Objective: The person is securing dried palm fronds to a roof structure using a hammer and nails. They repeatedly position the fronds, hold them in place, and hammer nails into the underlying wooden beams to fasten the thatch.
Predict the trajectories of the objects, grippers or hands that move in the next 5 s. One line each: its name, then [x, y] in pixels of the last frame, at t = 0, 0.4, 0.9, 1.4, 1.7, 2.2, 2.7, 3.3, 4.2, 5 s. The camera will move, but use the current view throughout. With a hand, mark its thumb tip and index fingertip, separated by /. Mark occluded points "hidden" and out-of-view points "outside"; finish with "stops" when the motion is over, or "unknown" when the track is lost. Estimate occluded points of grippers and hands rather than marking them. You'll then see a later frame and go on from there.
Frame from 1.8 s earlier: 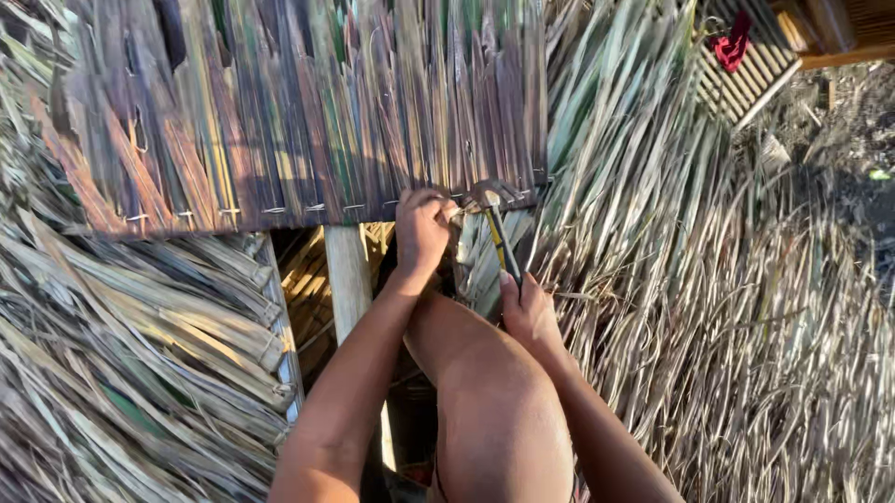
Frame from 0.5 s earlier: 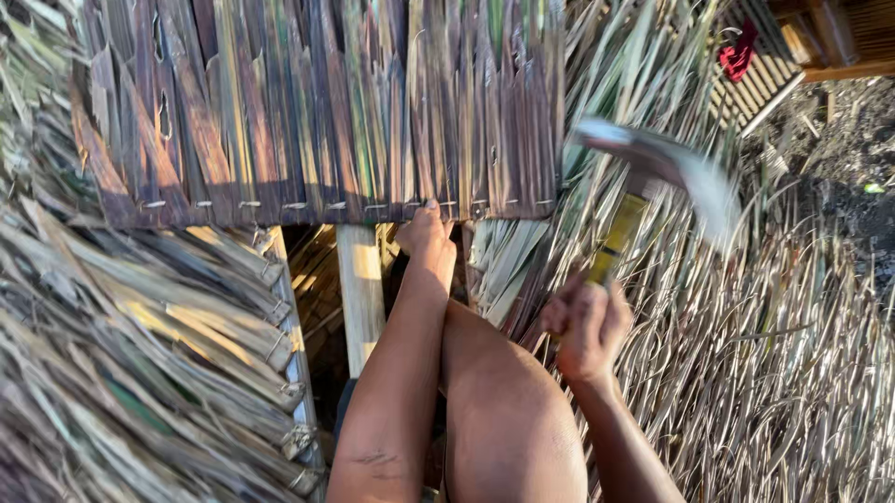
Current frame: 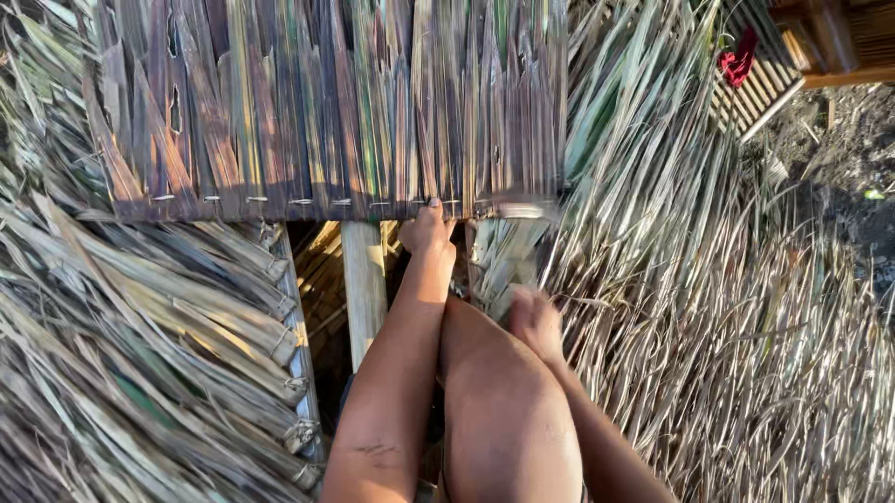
claw hammer with yellow and black handle: [523, 257] [511, 248] [518, 221] [434, 427] outside outside outside hidden [333, 241] [308, 228]
stitched palm thatch panel with green tips: [336, 98] [332, 91] [322, 85] [219, 249] stops
left hand: [432, 201]/[427, 215] [431, 197]/[426, 208] [440, 203]/[435, 212] [381, 261]/[384, 255] outside outside outside outside [268, 202]/[273, 198] [275, 206]/[282, 202]
right hand: [536, 267]/[529, 290] [527, 282]/[528, 301] [526, 242]/[535, 274] [470, 481]/[497, 499] outside outside outside unknown

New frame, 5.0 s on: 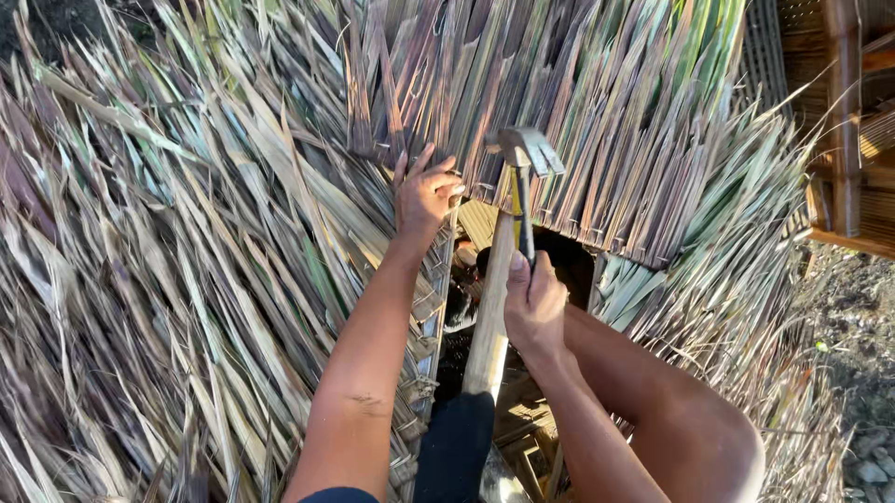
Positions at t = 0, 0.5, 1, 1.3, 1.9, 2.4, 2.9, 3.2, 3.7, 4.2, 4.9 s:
claw hammer with yellow and black handle: [522, 210] [501, 235] [498, 230] [502, 226] [502, 232] [486, 209] [512, 194] [489, 221] [556, 186] [407, 227] outside
stitched palm thatch panel with green tips: [545, 98] [551, 92] [547, 90] [550, 90] [550, 80] stops
left hand: [451, 183]/[458, 183] [421, 169]/[418, 162] [408, 151]/[398, 156] [406, 145]/[398, 155] [461, 236]/[427, 165] [459, 230]/[429, 162] [455, 227]/[427, 162] [456, 228]/[427, 164] [452, 223]/[429, 160] [406, 227]/[398, 199] outside
right hand: [511, 259]/[516, 277] [500, 265]/[509, 289] [500, 263]/[511, 286] [502, 265]/[513, 283] [503, 257]/[515, 279] [488, 243]/[500, 253] [515, 249]/[516, 260] [497, 254]/[514, 257] [559, 226]/[559, 256] [444, 274]/[492, 300] outside

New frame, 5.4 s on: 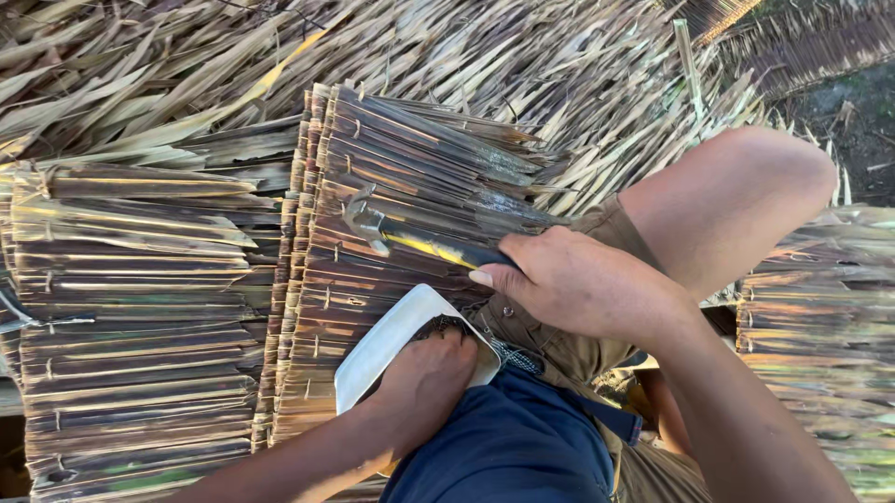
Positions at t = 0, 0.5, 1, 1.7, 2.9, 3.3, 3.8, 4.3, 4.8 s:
claw hammer with yellow and black handle: [445, 249] [488, 204] [478, 205] [553, 158] outside outside outside outside outside
stitched reddish-brown palm thatch panel: [413, 258] [413, 258] [439, 261] [497, 274] [875, 404] [858, 415] outside [841, 407] [842, 410]
left hand: [451, 372]/[456, 358] [345, 217]/[332, 224] [362, 224]/[355, 222] [397, 216]/[395, 214] [792, 464]/[804, 480] [798, 484]/[793, 476] [744, 469]/[747, 466] [719, 425]/[716, 426] [722, 441]/[718, 438]
right hand: [482, 272]/[523, 280] [513, 227]/[533, 241] [514, 232]/[541, 260] [593, 203]/[613, 241] outside outside outside outside outside

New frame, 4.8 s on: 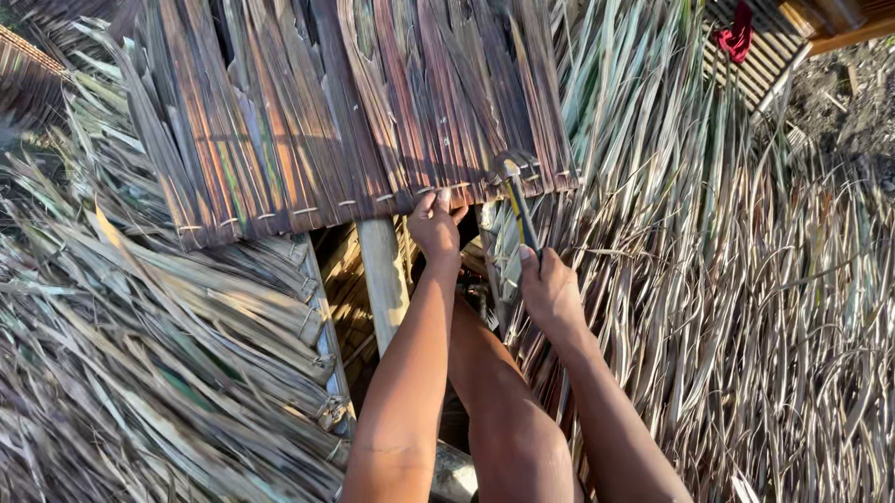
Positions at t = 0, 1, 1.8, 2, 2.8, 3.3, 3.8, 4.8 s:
claw hammer with yellow and black handle: [522, 219] [511, 227] [515, 228] [515, 225] [489, 221] [493, 212] [499, 239] outside
stitched reddish-brown palm thatch panel: [350, 101] [335, 109] [326, 99] [326, 97] [321, 101] [320, 113] [311, 93] hidden
left hand: [440, 199]/[438, 196] [464, 197]/[465, 194] [457, 195]/[459, 192] [431, 195]/[422, 198] [429, 190]/[426, 209] [425, 190]/[417, 196] [426, 201]/[422, 202] outside
right hand: [523, 254]/[529, 280] [518, 263]/[525, 288] [518, 253]/[526, 278] [521, 255]/[528, 282] [503, 249]/[510, 271] [502, 254]/[504, 276] [507, 273]/[515, 287] outside

